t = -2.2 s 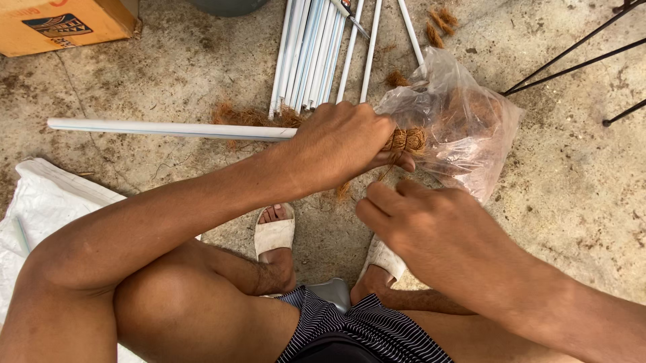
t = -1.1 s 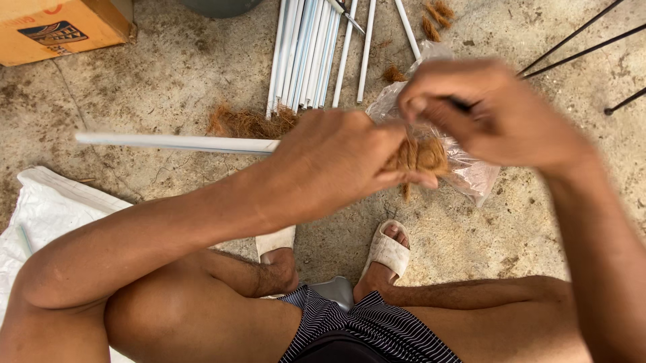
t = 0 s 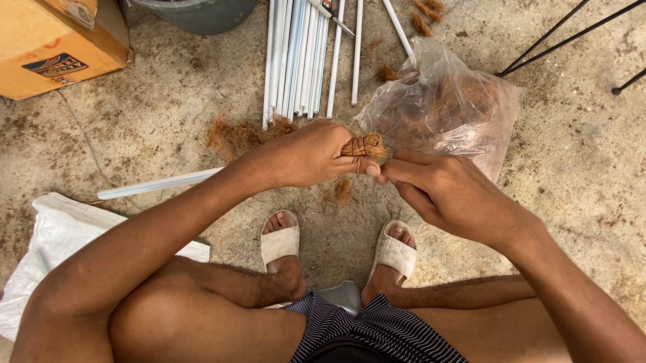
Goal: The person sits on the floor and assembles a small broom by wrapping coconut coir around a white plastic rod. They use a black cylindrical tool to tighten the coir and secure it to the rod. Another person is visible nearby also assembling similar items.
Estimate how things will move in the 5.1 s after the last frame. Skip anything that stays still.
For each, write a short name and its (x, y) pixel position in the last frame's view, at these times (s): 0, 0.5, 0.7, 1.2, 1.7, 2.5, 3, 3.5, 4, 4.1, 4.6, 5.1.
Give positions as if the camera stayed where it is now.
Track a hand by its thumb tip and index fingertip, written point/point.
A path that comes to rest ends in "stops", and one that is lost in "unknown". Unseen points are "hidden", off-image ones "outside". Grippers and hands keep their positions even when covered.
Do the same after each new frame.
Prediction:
white plastic rod with coir head: (242, 169) (283, 178) (281, 183) (241, 164) (237, 165) (265, 170) (270, 173) (261, 179) (262, 173) (259, 180) (276, 165) (196, 181)
black cylindrical thread spool: hidden hidden hidden hidden hidden (414, 146) (413, 142) (391, 135) (383, 115) (387, 112) (385, 127) (395, 184)
left hand: (369, 171)/(344, 173) (381, 128)/(347, 156) (376, 140)/(332, 161) (375, 170)/(348, 174) (386, 198)/(365, 190) (382, 171)/(339, 172) (377, 188)/(360, 170) (333, 160)/(352, 167) (339, 132)/(332, 148) (338, 125)/(326, 148) (334, 108)/(322, 138) (337, 169)/(311, 178)
right hand: (400, 183)/(383, 187) (391, 168)/(382, 169) (394, 168)/(376, 163) (418, 157)/(383, 163) (400, 159)/(382, 149) (401, 149)/(376, 132) (369, 149)/(376, 141) (342, 157)/(336, 143) (343, 124)/(342, 114) (352, 111)/(343, 101) (359, 119)/(357, 142) (372, 167)/(371, 172)

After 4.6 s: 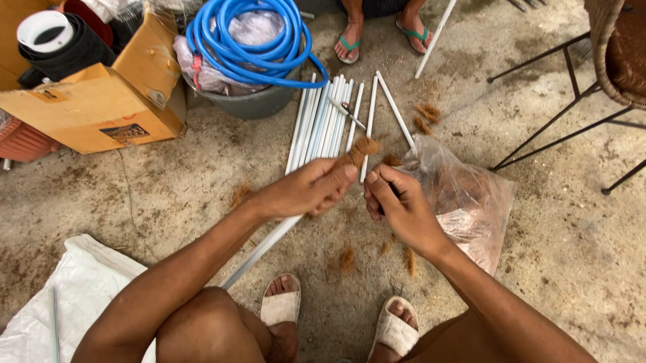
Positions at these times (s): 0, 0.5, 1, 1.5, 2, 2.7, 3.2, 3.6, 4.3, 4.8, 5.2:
white plastic rod with coir head: (298, 215) (229, 224) (235, 222) (307, 229) (299, 215) (244, 224) (258, 241) (326, 222) (351, 225) (359, 223) (362, 221)
black cylindrical thread spool: (392, 190) (399, 239) (398, 234) (399, 198) (396, 204) (403, 237) (408, 216) (412, 204) (463, 196) (477, 194) (484, 183)
left hand: (350, 172)/(338, 195) (349, 222)/(326, 229) (369, 269)/(336, 270) (381, 231)/(362, 246) (365, 181)/(348, 200) (371, 261)/(344, 263) (374, 278)/(341, 274) (384, 201)/(370, 219) (396, 220)/(393, 208) (389, 202)/(390, 193) (327, 121)/(362, 106)
right hand: (370, 182)/(368, 201) (380, 223)/(378, 227) (368, 239)/(383, 242) (376, 198)/(377, 216) (374, 196)/(378, 214) (376, 235)/(386, 239) (376, 229)/(407, 242) (401, 178)/(409, 205) (440, 189)/(423, 196) (454, 184)/(457, 207) (463, 171)/(466, 204)

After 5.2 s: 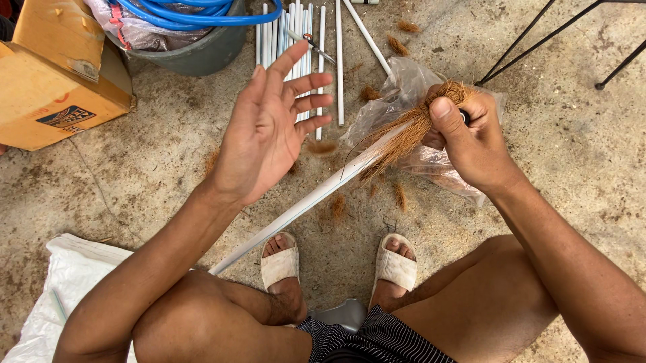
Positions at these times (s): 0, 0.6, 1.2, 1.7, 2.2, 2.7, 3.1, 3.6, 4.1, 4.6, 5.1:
white plastic rod with coir head: (335, 183) (396, 207) (418, 216) (420, 219) (402, 238) (400, 236) (395, 231) (397, 228) (394, 228) (386, 228) (385, 222)
black cylindrical thread spool: (462, 118) (494, 174) (497, 195) (495, 195) (469, 201) (460, 200) (463, 196) (463, 195) (464, 194) (455, 189) (453, 189)
small tuft of brown coir: (336, 206) (336, 206) (336, 206) (335, 189) (337, 173) (327, 166) (329, 162) (338, 158) (335, 155) (377, 172) (383, 166)
left hand: (260, 73)/(309, 47) (311, 155)/(307, 153) (337, 180)/(325, 180) (339, 198)/(335, 197) (345, 173)/(345, 179) (337, 163)/(331, 162) (340, 166)/(337, 160) (341, 166)/(337, 160) (344, 164)/(341, 154) (370, 179)/(373, 176) (382, 185)/(378, 162)
right hand: (437, 108)/(445, 145) (457, 175)/(470, 197) (461, 195)/(488, 215) (454, 196)/(470, 209) (433, 205)/(462, 224) (427, 204)/(442, 216) (432, 200)/(441, 213) (430, 199)/(435, 207) (430, 198)/(435, 207) (421, 192)/(425, 202) (420, 193)/(420, 198)

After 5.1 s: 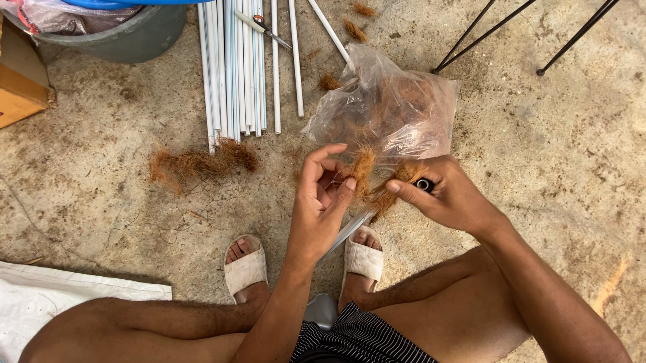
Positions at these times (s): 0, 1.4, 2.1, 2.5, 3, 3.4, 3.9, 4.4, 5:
white plastic rod with coir head: (358, 222) (359, 227) (355, 218) (356, 221) (354, 230) (348, 233) (344, 240) (338, 241) (340, 236)
black cylindrical thread spool: (424, 185) (424, 193) (427, 188) (413, 194) (418, 202) (415, 205) (414, 209) (408, 208) (416, 201)
small tuft of brown coir: (361, 169) (379, 186) (354, 181) (371, 189) (377, 195) (372, 201) (370, 205) (364, 208) (362, 201)
left hand: (354, 185)/(348, 160) (375, 198)/(373, 178) (361, 191)/(359, 167) (370, 197)/(364, 179) (372, 203)/(366, 178) (369, 200)/(376, 188) (356, 195)/(367, 190) (362, 200)/(366, 209) (363, 215)/(366, 203)
right hand: (392, 190)/(392, 194) (393, 193)/(395, 195) (394, 192)/(395, 191) (379, 207)/(380, 197) (389, 205)/(396, 206) (386, 208)/(393, 208) (385, 213)/(393, 210) (380, 214)/(391, 215) (385, 204)/(398, 206)

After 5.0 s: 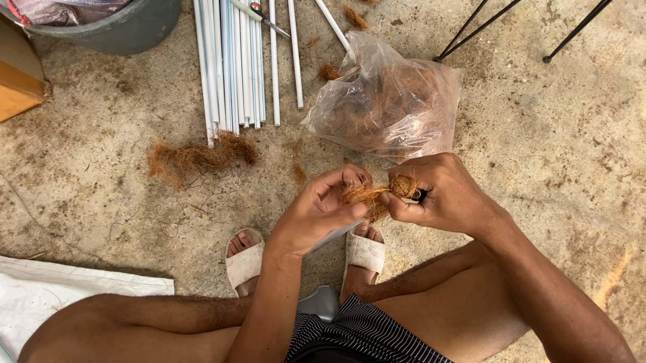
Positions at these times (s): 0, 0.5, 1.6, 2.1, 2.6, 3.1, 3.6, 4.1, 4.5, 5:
white plastic rod with coir head: (341, 231) (345, 216) (348, 214) (350, 203) (351, 202) (353, 196) (400, 155) (378, 177) (357, 185) (365, 184)
black cylindrical thread spool: (418, 195) (420, 191) (428, 185) (422, 180) (422, 177) (424, 178) (500, 138) (473, 155) (442, 159) (440, 164)
small tuft of brown coir: (363, 195) (369, 183) (381, 189) (375, 179) (374, 178) (376, 179) (442, 136) (416, 158) (388, 164) (393, 165)
left hand: (364, 210)/(367, 197) (369, 190)/(374, 180) (377, 204)/(378, 202) (359, 190)/(361, 213) (358, 192)/(360, 212) (365, 190)/(372, 198) (253, 157)/(271, 179) (243, 184)/(242, 184) (341, 157)/(339, 133) (387, 159)/(382, 159)
right hand: (386, 198)/(400, 199) (384, 200)/(389, 188) (394, 180)/(400, 169) (398, 177)/(402, 158) (397, 175)/(412, 172) (387, 166)/(401, 165) (460, 119)/(469, 139) (440, 143)/(443, 166) (411, 149)/(419, 170) (409, 154)/(417, 174)

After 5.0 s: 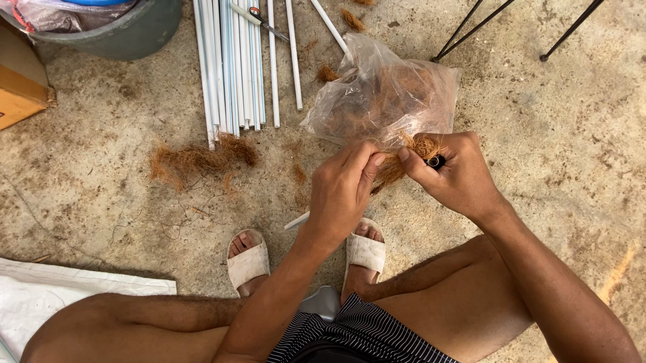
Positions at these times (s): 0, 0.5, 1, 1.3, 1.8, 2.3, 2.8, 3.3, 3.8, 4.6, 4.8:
white plastic rod with coir head: (361, 184) (355, 177) (360, 178) (369, 173) (363, 171) (357, 179) (353, 186) (322, 192) (324, 187) (347, 183) (352, 180)
black cylindrical thread spool: (435, 161) (443, 155) (439, 159) (458, 157) (457, 153) (452, 155) (454, 161) (452, 158) stops
small tuft of brown coir: (389, 163) (388, 152) (392, 159) (399, 159) hidden hidden hidden hidden hidden (373, 124) (365, 130)
left hand: (383, 158)/(378, 158) (372, 160)/(375, 158) (381, 157)/(380, 155) (373, 164)/(373, 167) (420, 189)/(404, 139) (410, 181)/(412, 137) (428, 170)/(412, 153) (412, 158)/(401, 129) (417, 169)/(403, 140) (365, 132)/(376, 117) (358, 130)/(372, 108)
right hand: (404, 152)/(413, 173) (409, 150)/(424, 170) (408, 153)/(421, 173) (426, 143)/(438, 167) (427, 134)/(435, 163) (424, 144)/(427, 163) (421, 147)/(420, 168) (421, 153)/(417, 172) (420, 146)/(415, 166) (420, 145)/(417, 160) (418, 146)/(418, 158)

